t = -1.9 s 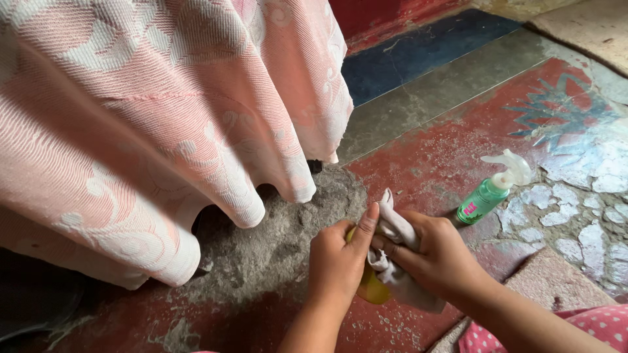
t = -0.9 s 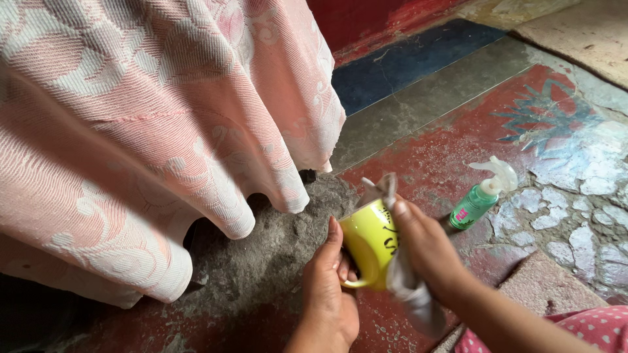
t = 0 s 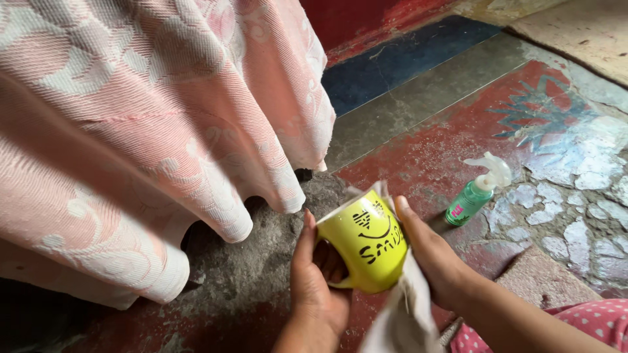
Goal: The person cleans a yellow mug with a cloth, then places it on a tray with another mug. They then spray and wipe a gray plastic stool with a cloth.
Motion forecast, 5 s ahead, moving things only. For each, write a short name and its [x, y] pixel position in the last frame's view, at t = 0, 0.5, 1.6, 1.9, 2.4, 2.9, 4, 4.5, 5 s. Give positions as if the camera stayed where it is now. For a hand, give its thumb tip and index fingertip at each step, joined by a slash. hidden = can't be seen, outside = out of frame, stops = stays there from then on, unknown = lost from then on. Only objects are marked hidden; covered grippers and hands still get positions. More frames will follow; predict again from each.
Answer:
yellow smiley mug: [366, 242] [342, 267] [345, 289] [377, 276] [357, 279] [351, 252] [336, 269] [383, 277] [374, 274]
pale gray cleaning cloth: [406, 299] [337, 219] [343, 249] [418, 289] [358, 257] [366, 242] [338, 242] [432, 304] [418, 297]
left hand: [305, 225]/[332, 230] [300, 228]/[329, 228] [314, 207]/[348, 236] [372, 256]/[378, 267] [314, 215]/[354, 238] [327, 213]/[356, 232] [313, 227]/[335, 229] [363, 223]/[364, 264] [351, 225]/[356, 249]
right hand: [397, 215]/[375, 210] [332, 289]/[328, 225] [348, 310]/[331, 251] [395, 238]/[370, 224] [370, 271]/[350, 247] [354, 283]/[360, 229] [353, 269]/[334, 248] [384, 225]/[365, 236] [381, 217]/[359, 229]

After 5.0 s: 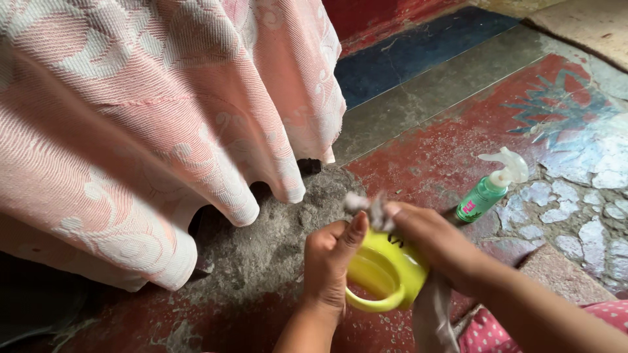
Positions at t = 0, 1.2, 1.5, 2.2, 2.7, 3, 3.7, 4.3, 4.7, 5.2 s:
yellow smiley mug: [385, 265] [340, 240] [325, 236] [345, 252] [356, 259] [375, 260] [397, 298] [396, 285] [389, 285] [331, 232]
pale gray cleaning cloth: [428, 289] [365, 223] [363, 233] [384, 212] [378, 233] [399, 236] [384, 243] [403, 236] [409, 237] [345, 250]
left hand: [363, 215]/[366, 240] [311, 212]/[330, 219] [288, 212]/[305, 216] [318, 223]/[328, 231] [339, 219]/[353, 230] [347, 210]/[359, 244] [353, 223]/[389, 248] [366, 210]/[379, 255] [318, 203]/[350, 252] [311, 206]/[322, 234]
right hand: [392, 208]/[369, 220] [369, 259]/[370, 198] [363, 288]/[368, 229] [393, 229]/[400, 210] [378, 238]/[370, 207] [399, 217]/[385, 222] [371, 254]/[358, 223] [390, 218]/[383, 220] [394, 205]/[386, 217] [343, 274]/[337, 232]

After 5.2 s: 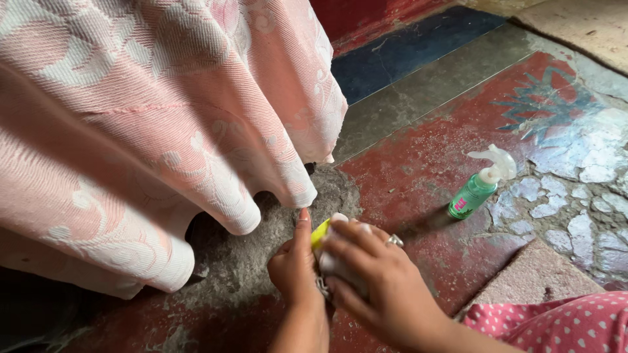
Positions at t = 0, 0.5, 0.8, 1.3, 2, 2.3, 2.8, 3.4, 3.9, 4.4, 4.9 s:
yellow smiley mug: [322, 238] [349, 264] [355, 263] [369, 258] [329, 234] [326, 229] [359, 236] [361, 250] [361, 253] [369, 243] [373, 239]
pale gray cleaning cloth: [336, 257] [394, 269] [398, 257] [400, 228] [355, 237] [369, 256] [375, 198] [403, 249] [386, 239] [375, 238] [387, 230]
left hand: [301, 213]/[313, 240] [300, 212]/[320, 230] [301, 205]/[327, 227] [367, 217]/[331, 227] [291, 214]/[332, 214] [279, 212]/[300, 212] [394, 260]/[335, 204] [372, 270]/[350, 211] [369, 279]/[350, 215] [369, 248]/[368, 213] [395, 251]/[324, 196]
right hand: [334, 281]/[326, 240] [381, 232]/[361, 231] [370, 240]/[365, 219] [389, 229]/[385, 202] [345, 268]/[345, 214] [366, 235]/[376, 202] [376, 218]/[387, 178] [406, 245]/[391, 220] [394, 242]/[382, 217] [349, 291]/[349, 263] [398, 199]/[370, 226]

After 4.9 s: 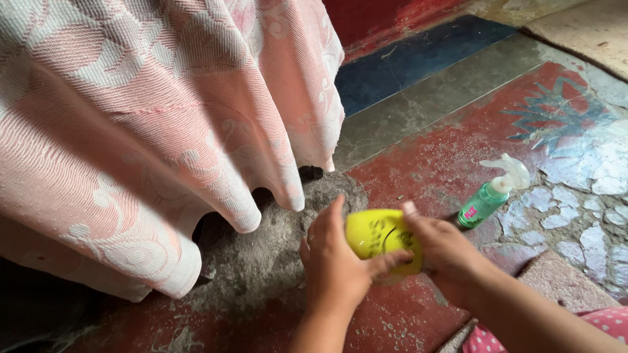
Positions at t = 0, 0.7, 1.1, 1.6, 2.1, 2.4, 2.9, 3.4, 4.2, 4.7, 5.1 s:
yellow smiley mug: [383, 242] [375, 231] [387, 213] [375, 215] [366, 252] [376, 227] [374, 236] [380, 225] [380, 216] [367, 234] [374, 212]
pale gray cleaning cloth: [397, 234] [412, 226] hidden hidden hidden hidden hidden hidden hidden hidden hidden
left hand: [406, 255]/[335, 198] [329, 216]/[355, 241] [344, 220]/[372, 214] [336, 220]/[352, 232] [340, 217]/[354, 228] [334, 214]/[349, 224] [340, 218]/[367, 233] [350, 217]/[367, 211] [344, 210]/[362, 213] [346, 211]/[352, 224] [335, 209]/[357, 207]
right hand: [409, 203]/[380, 229] [382, 272]/[367, 243] [380, 269]/[366, 223] [358, 258]/[349, 237] [350, 328]/[345, 260] [366, 257]/[355, 239] [367, 301]/[355, 250] [388, 234]/[367, 215] [395, 213]/[372, 206] [359, 290]/[351, 253] [402, 215]/[362, 211]

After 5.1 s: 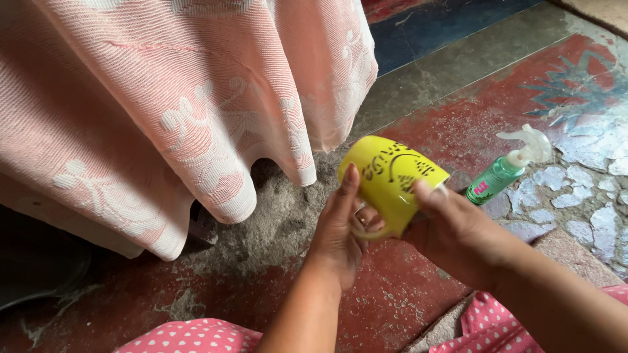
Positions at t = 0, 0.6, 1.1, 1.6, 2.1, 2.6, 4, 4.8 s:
yellow smiley mug: [391, 182] [383, 189] [373, 193] [385, 188] [370, 207] [385, 186] [365, 199] [365, 201]
pale gray cleaning cloth: hidden [416, 209] [392, 219] [422, 204] [421, 204] [420, 204] hidden hidden
left hand: [349, 177]/[370, 179] [338, 173]/[366, 175] [323, 177]/[349, 182] [322, 179]/[350, 181] [343, 182]/[360, 189] [355, 179]/[379, 172] [344, 180]/[363, 198] [346, 180]/[364, 191]
right hand: [424, 185]/[378, 181] [417, 193]/[377, 182] [368, 239]/[362, 207] [396, 199]/[385, 194] [371, 258]/[362, 239] [397, 217]/[376, 197] [392, 248]/[373, 229] [372, 257]/[355, 201]

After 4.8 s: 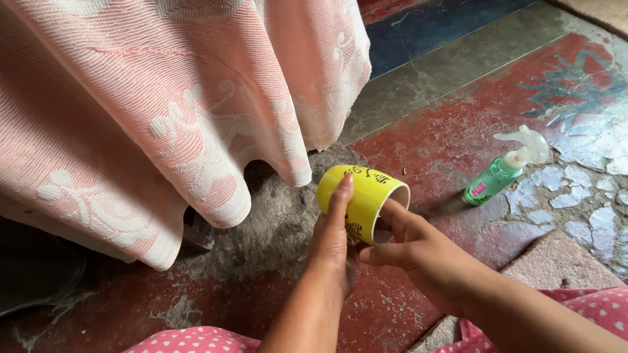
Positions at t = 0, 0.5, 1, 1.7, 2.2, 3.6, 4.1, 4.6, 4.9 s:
yellow smiley mug: [363, 203] [366, 208] [374, 209] [355, 205] [371, 205] [332, 192] [330, 197] [367, 210] [372, 209]
pale gray cleaning cloth: hidden hidden hidden [377, 228] [382, 239] [390, 220] [414, 258] [401, 273] [401, 273]
left hand: [343, 182]/[362, 193] [357, 188]/[362, 198] [367, 192]/[365, 193] [345, 187]/[345, 192] [354, 188]/[363, 188] [313, 179]/[327, 179] [300, 182]/[316, 187] [313, 181]/[368, 191] [316, 188]/[366, 198]
right hand: [370, 259]/[353, 203] [397, 260]/[378, 245] [384, 265]/[364, 230] [391, 269]/[371, 237] [375, 275]/[360, 237] [404, 200]/[384, 214] [420, 270]/[420, 244] [391, 250]/[394, 213] [398, 244]/[398, 231]

